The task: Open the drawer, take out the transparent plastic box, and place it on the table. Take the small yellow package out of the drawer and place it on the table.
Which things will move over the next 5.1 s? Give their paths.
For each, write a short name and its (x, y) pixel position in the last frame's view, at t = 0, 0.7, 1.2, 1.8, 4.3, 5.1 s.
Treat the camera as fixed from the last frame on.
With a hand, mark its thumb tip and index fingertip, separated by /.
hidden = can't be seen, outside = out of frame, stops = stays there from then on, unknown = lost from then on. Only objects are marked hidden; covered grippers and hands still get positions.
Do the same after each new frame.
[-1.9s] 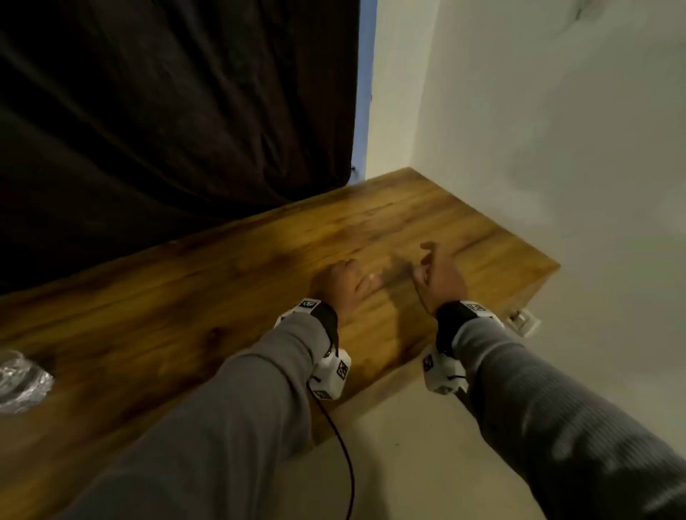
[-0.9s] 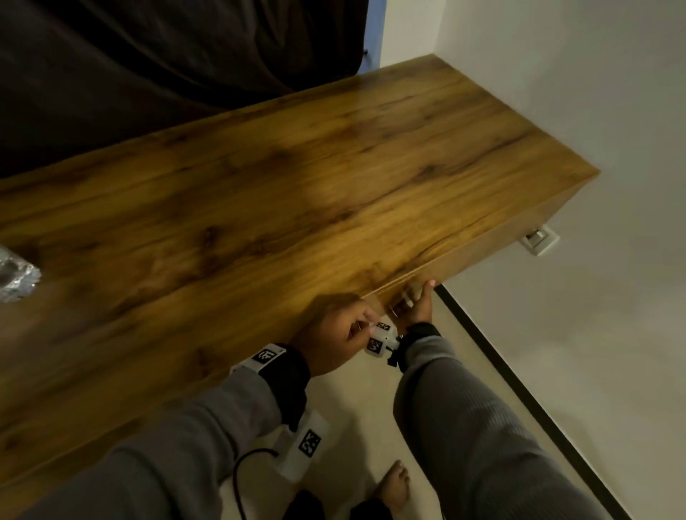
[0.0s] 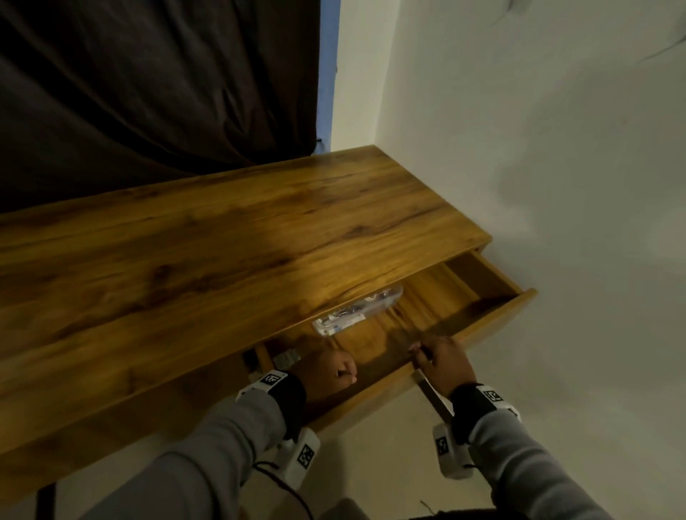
wooden drawer: (413, 327) (416, 349) stops
transparent plastic box: (359, 311) (366, 321) (376, 335) (408, 270) (331, 213) (331, 213)
small yellow package: (286, 358) hidden hidden hidden (327, 384) (317, 261)
left hand: (356, 377)/(353, 375) (333, 348)/(331, 359) (344, 366)/(343, 361) (372, 303)/(359, 302) (333, 380)/(329, 385) (316, 274)/(317, 253)
right hand: (417, 350)/(412, 361) (407, 303)/(418, 302) (421, 331)/(423, 329) (469, 261)/(464, 264) (329, 387)/(326, 383) (333, 275)/(331, 262)

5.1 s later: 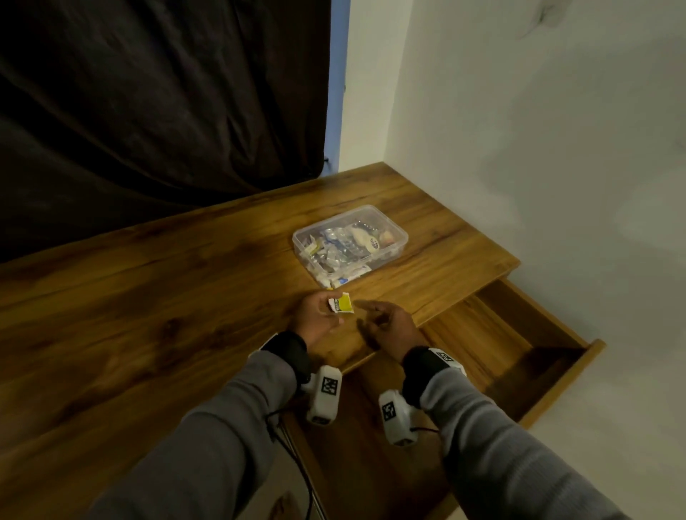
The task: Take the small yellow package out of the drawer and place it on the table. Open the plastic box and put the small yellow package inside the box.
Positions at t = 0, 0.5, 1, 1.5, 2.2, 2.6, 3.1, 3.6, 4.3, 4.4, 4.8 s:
wooden drawer: (461, 370) (461, 370) (478, 402) (469, 326) hidden hidden hidden hidden hidden hidden hidden
transparent plastic box: (350, 246) (350, 246) (350, 246) (350, 246) (349, 241) (346, 234) (350, 233) (348, 228) (349, 229) (348, 235) (350, 236)
left hand: (342, 322)/(341, 297) (451, 447)/(438, 439) (466, 473)/(462, 457) (406, 384)/(391, 372) (342, 281)/(330, 254) (317, 255)/(320, 226) (327, 251)/(305, 219) (311, 219)/(321, 213) (311, 241)/(303, 215) (310, 241)/(303, 216) (307, 245)/(302, 217)
right hand: (362, 322)/(357, 305) (481, 418)/(470, 414) (493, 453)/(505, 439) (433, 377)/(442, 373) (387, 264)/(386, 244) (370, 259)/(371, 237) (330, 273)/(324, 248) (311, 257)/(300, 237) (355, 182)/(348, 178) (348, 240)/(344, 241) (342, 300)/(341, 289)

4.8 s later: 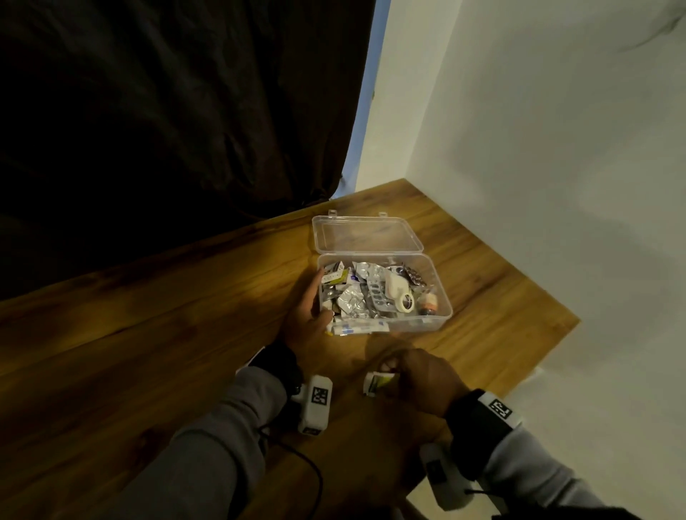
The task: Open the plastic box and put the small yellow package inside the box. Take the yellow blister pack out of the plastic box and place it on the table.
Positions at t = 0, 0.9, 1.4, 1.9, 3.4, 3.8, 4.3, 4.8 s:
transparent plastic box: (383, 292) (385, 328) stops
orange pill blister pack: hidden hidden hidden hidden hidden (362, 308) (366, 306) (399, 279)
white printed sachet: hidden hidden hidden hidden (388, 303) (394, 325) (397, 332) (399, 340)
left hand: (331, 311)/(323, 269) (334, 339)/(323, 302) (333, 340)/(326, 303) (331, 339)/(336, 314) (327, 341)/(318, 305) stops
right hand: (380, 391)/(376, 371) (419, 304)/(414, 299) (403, 313)/(403, 305) (371, 315)/(371, 297) (407, 296)/(405, 297) (399, 312)/(394, 303) (367, 309)/(368, 305) (407, 277)/(408, 285)

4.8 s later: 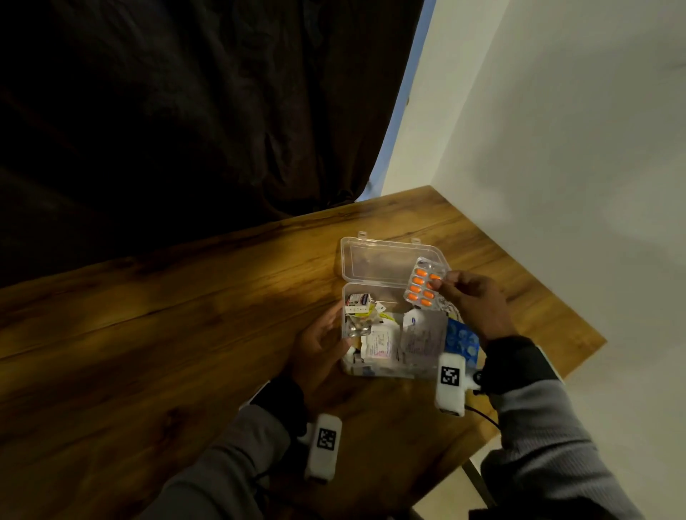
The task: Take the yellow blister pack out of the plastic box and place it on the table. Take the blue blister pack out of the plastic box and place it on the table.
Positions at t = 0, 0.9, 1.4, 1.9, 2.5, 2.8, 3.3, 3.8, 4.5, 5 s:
yellow blister pack: hidden hidden hidden hidden hidden (452, 302) (298, 305) (294, 313) stops
blue blister pack: (462, 342) (462, 342) (462, 342) (462, 342) (462, 342) (462, 342) (462, 342) (462, 342) (490, 354) (393, 351)
orange pill blister pack: (426, 283) hidden hidden hidden hidden (402, 312) stops
white paper packet with pink stamp: (379, 343) (390, 327) (432, 310) (389, 331) (391, 336) (391, 336) (391, 336) (391, 336) (391, 336) hidden
left hand: (351, 337)/(343, 302) (350, 339)/(341, 303) (351, 338)/(341, 302) (351, 338)/(341, 301) (352, 339)/(342, 302) (351, 338)/(341, 302) (349, 333)/(348, 327) (353, 336)/(343, 318) (355, 338)/(344, 311) (351, 339)/(347, 312)
right hand: (434, 282)/(434, 290) (374, 342)/(383, 310) (423, 318)/(429, 308) (411, 305)/(410, 313) (406, 323)/(409, 307) (425, 294)/(431, 295) (313, 324)/(315, 320) (337, 315)/(337, 316) (481, 337)/(491, 332) (403, 298)/(401, 294)

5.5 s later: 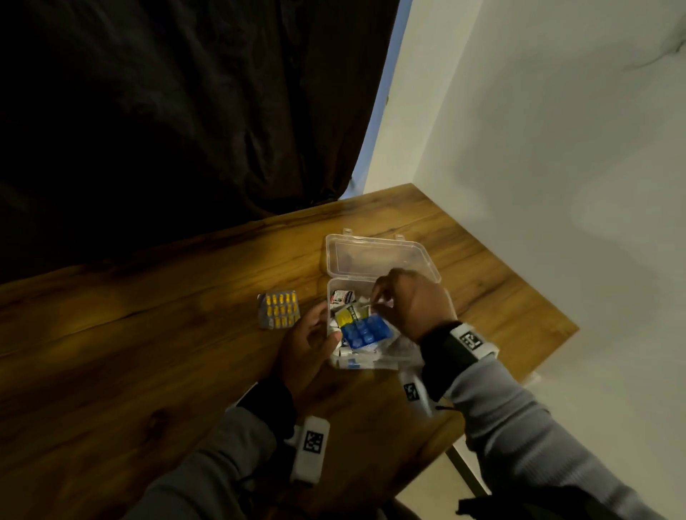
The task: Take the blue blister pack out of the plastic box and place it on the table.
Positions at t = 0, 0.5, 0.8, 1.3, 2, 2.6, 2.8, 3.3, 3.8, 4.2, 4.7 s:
silver blister pack with large pills: hidden hidden hidden hidden hidden hidden hidden hidden hidden (448, 281) (416, 284)
silver blister strip with small pills: (370, 308) (379, 326) (379, 326) hidden hidden hidden hidden hidden hidden hidden hidden
left hand: (340, 332)/(329, 303) (346, 337)/(327, 297) (344, 339)/(330, 299) (344, 335)/(330, 297) (341, 336)/(342, 306) (340, 334)/(344, 311) stops
right hand: (373, 300)/(373, 300) (430, 326)/(446, 313) (405, 322)/(416, 309) (367, 304)/(374, 295) (426, 329)/(434, 313) (430, 324)/(436, 318) (442, 316)/(445, 312) (436, 317)/(436, 315) (406, 321)/(416, 308) (448, 293)/(449, 300) (418, 294)/(418, 296)

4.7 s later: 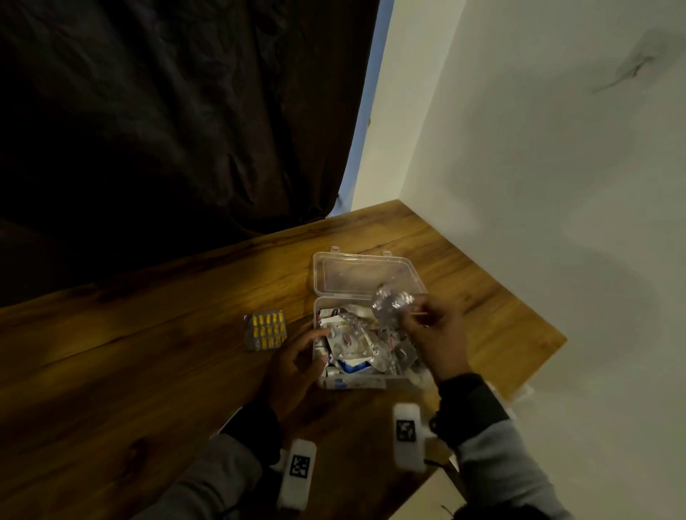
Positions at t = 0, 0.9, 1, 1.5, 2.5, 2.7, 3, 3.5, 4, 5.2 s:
blue blister pack: hidden hidden hidden hidden hidden (404, 312) (385, 300) (259, 326) (267, 325) (267, 325)
silver blister pack with large pills: (392, 305) (332, 323) stops
silver blister pack with dark red pills: hidden (413, 316) (420, 306) (368, 340) (344, 357) (344, 357) (344, 357) (344, 357) (344, 357) hidden
left hand: (328, 354)/(333, 331) (327, 353)/(330, 330) (327, 353)/(331, 330) (328, 353)/(332, 331) (325, 350)/(331, 330) (325, 350)/(331, 330) (326, 351)/(331, 331) (315, 353)/(313, 344) (328, 352)/(315, 322) (353, 385)/(338, 327)
right hand: (402, 312)/(402, 313) (418, 312)/(420, 309) (430, 305)/(428, 310) (382, 335)/(387, 334) (396, 322)/(402, 312) (412, 316)/(419, 310) (386, 327)/(397, 320) (271, 333)/(274, 327) (353, 288)/(355, 292) (422, 397)/(410, 346)

